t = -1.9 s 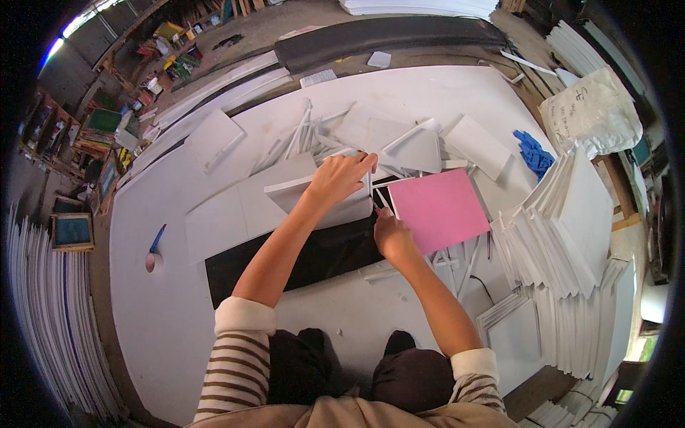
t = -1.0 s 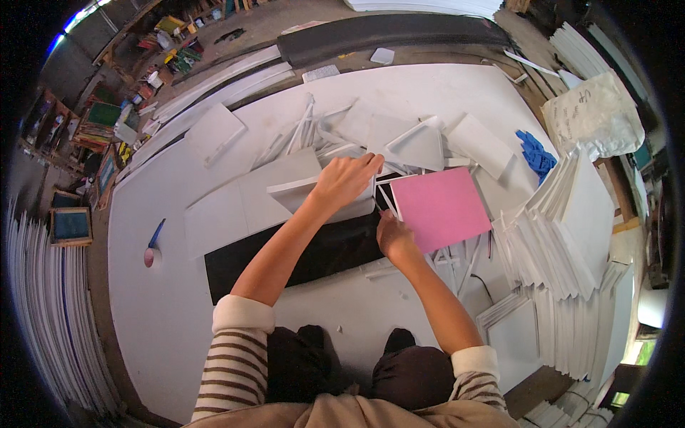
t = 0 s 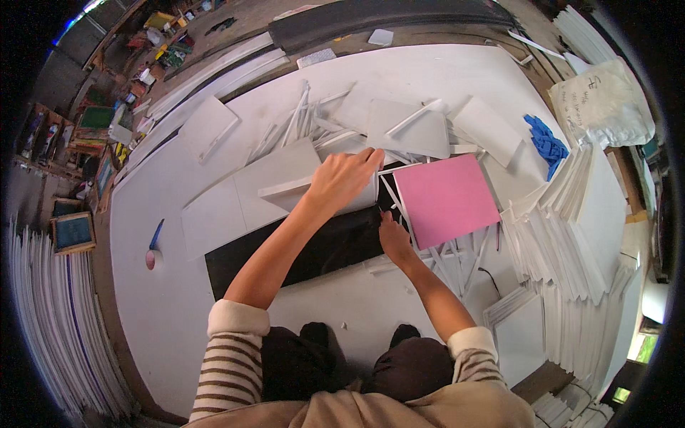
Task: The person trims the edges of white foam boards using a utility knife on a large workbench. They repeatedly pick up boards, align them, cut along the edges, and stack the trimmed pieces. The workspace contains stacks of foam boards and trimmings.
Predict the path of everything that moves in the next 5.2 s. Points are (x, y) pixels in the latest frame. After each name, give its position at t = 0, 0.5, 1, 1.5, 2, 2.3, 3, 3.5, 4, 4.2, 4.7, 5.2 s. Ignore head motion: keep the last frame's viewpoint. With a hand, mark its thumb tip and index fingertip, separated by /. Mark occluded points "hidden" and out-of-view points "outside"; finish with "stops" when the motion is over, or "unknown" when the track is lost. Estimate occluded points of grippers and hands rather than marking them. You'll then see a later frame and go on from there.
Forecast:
red utility knife: (382, 215) (387, 235) (417, 159) (387, 158) (396, 187) (397, 189) (381, 191) (368, 198) (356, 180) (352, 171) (358, 181) (363, 187)
white foam board: (319, 196) (330, 202) (322, 192) (307, 203) (337, 214) (340, 218) (311, 222) (321, 244) (311, 233) (311, 227) (318, 234) (331, 168)
left hand: (367, 169)/(371, 162) (372, 182)/(381, 161) (347, 184)/(336, 171) (335, 218)/(333, 214) (368, 195)/(361, 175) (383, 179)/(375, 167) (349, 167)/(340, 164) (342, 168)/(333, 169) (338, 165)/(330, 166) (339, 167)/(332, 166) (329, 171)/(323, 173) (247, 130)/(261, 129)
right hand: (382, 221)/(386, 221) (389, 245)/(393, 238) (421, 172)/(425, 169) (388, 165)/(395, 163) (390, 184)/(396, 187) (391, 189)/(397, 191) (381, 200)/(393, 202) (377, 213)/(386, 213) (365, 197)/(370, 192) (355, 186)/(364, 182) (364, 190)/(372, 182) (435, 139)/(431, 137)

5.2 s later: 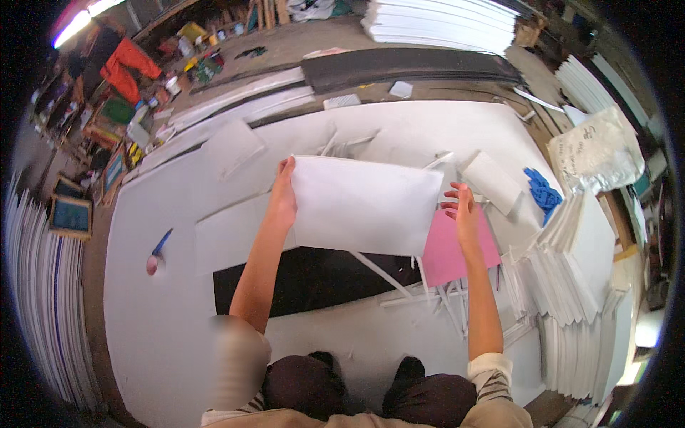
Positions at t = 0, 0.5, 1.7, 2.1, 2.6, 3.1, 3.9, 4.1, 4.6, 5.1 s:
white foam board: (364, 205) (477, 244) (512, 374) (520, 367) stops
long white foam board: (236, 235) (236, 235) (236, 235) (236, 235) (236, 235) (236, 235) (277, 229) (282, 225) (292, 222) (280, 236)
left hand: (293, 157)/(302, 159) (433, 188)/(433, 195) (503, 365)/(524, 340) (503, 357)/(532, 332) (359, 252)/(355, 221) (243, 258)/(228, 244) (264, 242)/(241, 222) (250, 215)/(223, 192) (269, 217)/(254, 211) (261, 236)/(247, 233)
right hand: (457, 189)/(452, 187) (526, 276)/(526, 276) (517, 396)/(525, 405) (521, 372)/(530, 370) (423, 253)/(421, 252) (328, 222)/(330, 211) (367, 196)/(372, 197) (396, 189)/(398, 186) (408, 214)/(419, 205) (388, 236)/(390, 222)

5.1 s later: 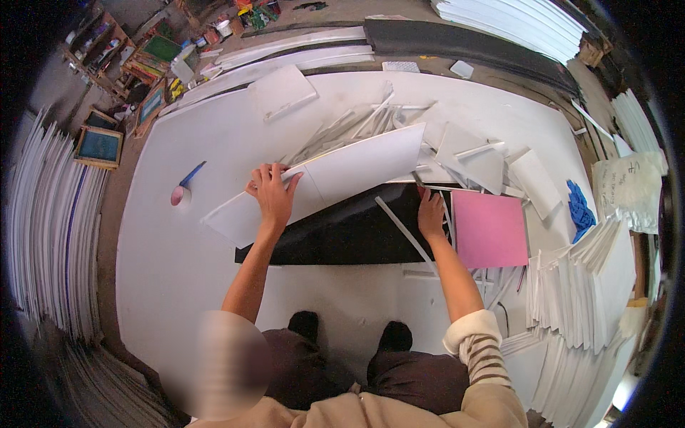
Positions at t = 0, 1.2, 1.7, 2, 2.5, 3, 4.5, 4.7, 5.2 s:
red utility knife: (421, 193) (360, 184) (359, 183) (357, 182) (359, 186) (356, 182) (357, 187) stops
long white foam board: (318, 182) (354, 183) (355, 181) (358, 182) stops
left hand: (302, 174)/(287, 168) (351, 160)/(342, 162) (351, 160)/(342, 162) (353, 163)/(344, 165) (354, 177)/(348, 167) (351, 172)/(345, 165) (360, 169)/(355, 164) (360, 171)/(354, 166) (365, 178)/(357, 169)
right hand: (427, 205)/(432, 191) (367, 200)/(375, 186) (370, 203)/(376, 191) (365, 196)/(373, 197) (368, 197)/(377, 195) (364, 191)/(374, 195) (366, 203)/(371, 201) (363, 195)/(369, 197) (363, 196)/(367, 196)

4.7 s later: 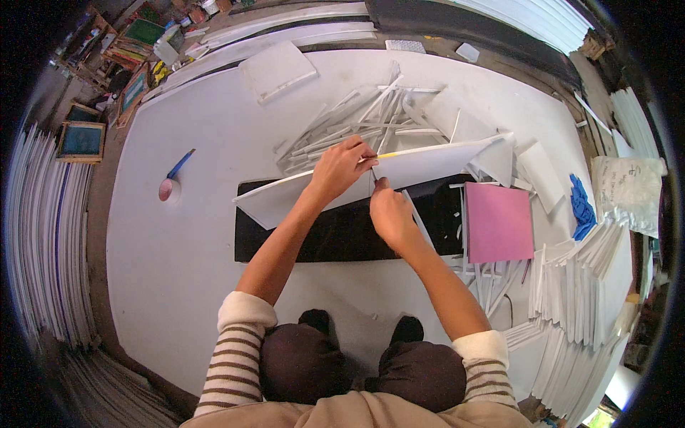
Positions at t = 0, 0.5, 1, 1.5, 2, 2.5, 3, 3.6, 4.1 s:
red utility knife: (377, 181) (376, 181) (376, 192) (374, 184) (377, 198) (370, 185) (379, 202) (374, 200) (381, 207)
long white foam board: (366, 178) (368, 178) (368, 180) (367, 181) (369, 180) (366, 176) (368, 185) (369, 184) (374, 189)
left hand: (375, 164)/(368, 158) (380, 171)/(370, 161) (379, 170)/(368, 159) (378, 179)/(368, 166) (378, 177)/(364, 164) (376, 175)/(364, 162) (379, 180)/(367, 169) (379, 182)/(368, 170) (384, 184)/(373, 175)
right hand: (377, 189)/(382, 191) (377, 190)/(380, 190) (379, 205)/(383, 203) (374, 195)/(378, 195) (380, 213)/(384, 209) (372, 198)/(376, 196) (383, 214)/(387, 212) (373, 209)/(378, 208) (384, 216)/(387, 215)

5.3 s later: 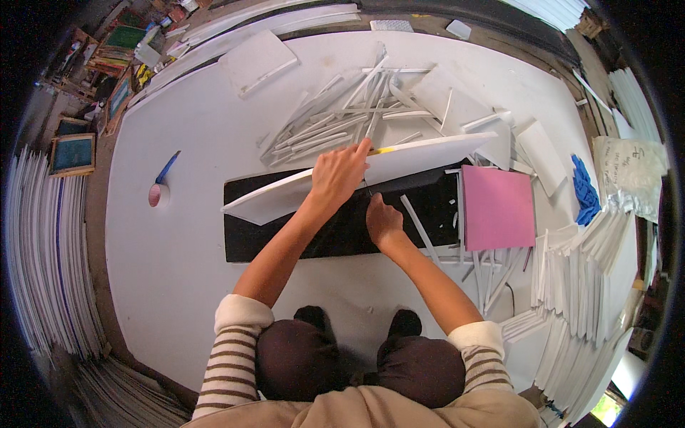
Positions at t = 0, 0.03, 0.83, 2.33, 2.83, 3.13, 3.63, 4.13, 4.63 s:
red utility knife: (371, 195) (371, 195) (391, 221) (438, 244) (438, 200) (435, 187) (437, 159) (425, 159) (425, 162)
long white foam board: (362, 171) (361, 172) (324, 165) (363, 149) (352, 171) (344, 167) stops
left hand: (369, 166)/(364, 149) (369, 168)/(364, 150) (318, 152)/(309, 131) (371, 108)/(351, 65) (399, 174)/(393, 155) (391, 153)/(380, 131) (404, 136)/(394, 121) (405, 131)/(391, 122) (409, 137)/(395, 126)
right hand: (372, 208)/(377, 207) (372, 207)/(376, 205) (391, 227)/(399, 224) (424, 161)/(422, 141) (435, 200)/(450, 197) (432, 203)/(445, 194) (434, 178)/(440, 168) (428, 190)/(439, 176) (427, 196)/(440, 190)

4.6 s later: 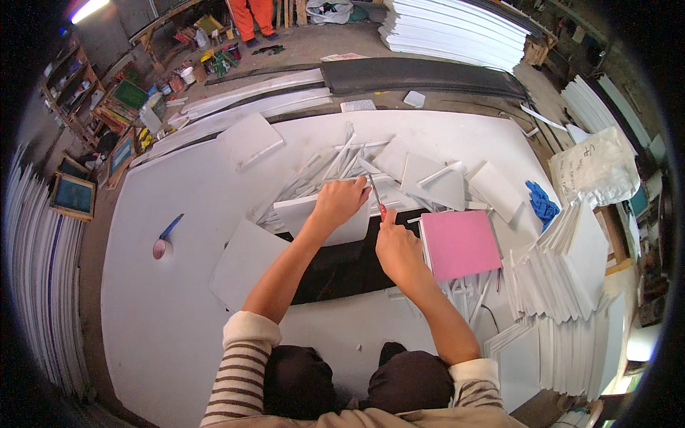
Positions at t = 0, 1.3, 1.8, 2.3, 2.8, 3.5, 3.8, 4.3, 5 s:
red utility knife: (381, 208) (375, 209) (377, 217) (374, 210) (376, 220) (373, 218) (374, 210) (370, 215) (372, 221)
right hand: (385, 230)/(393, 224) (380, 226)/(385, 223) (379, 233)/(388, 231) (375, 225)/(381, 224) (384, 237)/(386, 234) (380, 233)/(383, 227) (379, 225)/(381, 221) (374, 224)/(377, 222) (378, 232)/(380, 230)

